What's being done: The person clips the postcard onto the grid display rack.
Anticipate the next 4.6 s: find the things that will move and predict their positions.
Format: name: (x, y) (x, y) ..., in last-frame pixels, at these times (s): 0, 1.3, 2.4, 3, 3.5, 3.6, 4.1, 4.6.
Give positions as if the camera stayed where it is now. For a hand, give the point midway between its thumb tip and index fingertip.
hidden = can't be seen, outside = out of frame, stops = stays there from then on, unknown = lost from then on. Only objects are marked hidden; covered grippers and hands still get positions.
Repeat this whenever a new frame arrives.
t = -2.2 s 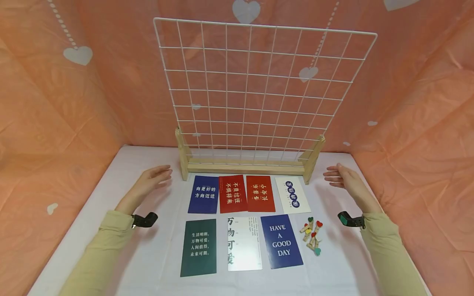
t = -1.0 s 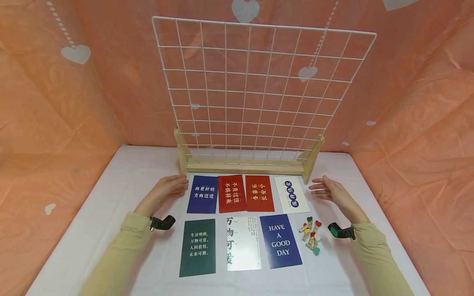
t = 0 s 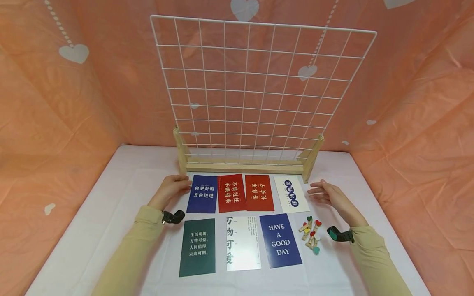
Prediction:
blue postcard with white Chinese text: (202, 194) (203, 194) (203, 193) (202, 193) (198, 192) (198, 191) (196, 188) (195, 186)
right hand: (312, 184) (311, 191) (311, 194) (311, 202) (309, 208) (309, 210) (308, 215) (306, 219)

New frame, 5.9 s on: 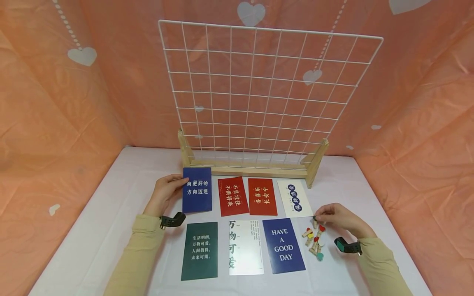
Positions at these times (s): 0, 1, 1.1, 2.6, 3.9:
blue postcard with white Chinese text: (197, 190) (202, 183) (202, 182) (209, 166) (208, 137)
wooden clip with dark green heart: (315, 221) (303, 200) (300, 198) (273, 164) (249, 130)
left hand: (183, 178) (186, 171) (186, 170) (192, 154) (190, 125)
right hand: (312, 219) (301, 196) (298, 194) (270, 162) (245, 126)

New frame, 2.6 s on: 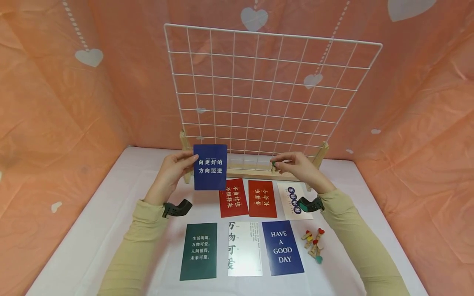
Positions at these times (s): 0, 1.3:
blue postcard with white Chinese text: (210, 167) (210, 138)
wooden clip with dark green heart: (273, 166) (250, 132)
left hand: (194, 155) (192, 126)
right hand: (270, 164) (247, 128)

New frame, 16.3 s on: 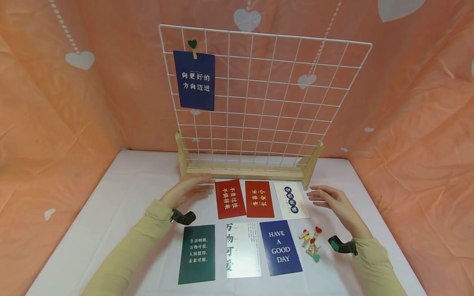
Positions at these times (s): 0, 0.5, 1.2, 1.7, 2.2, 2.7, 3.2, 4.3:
right hand: (310, 190) (317, 202) (317, 212) stops

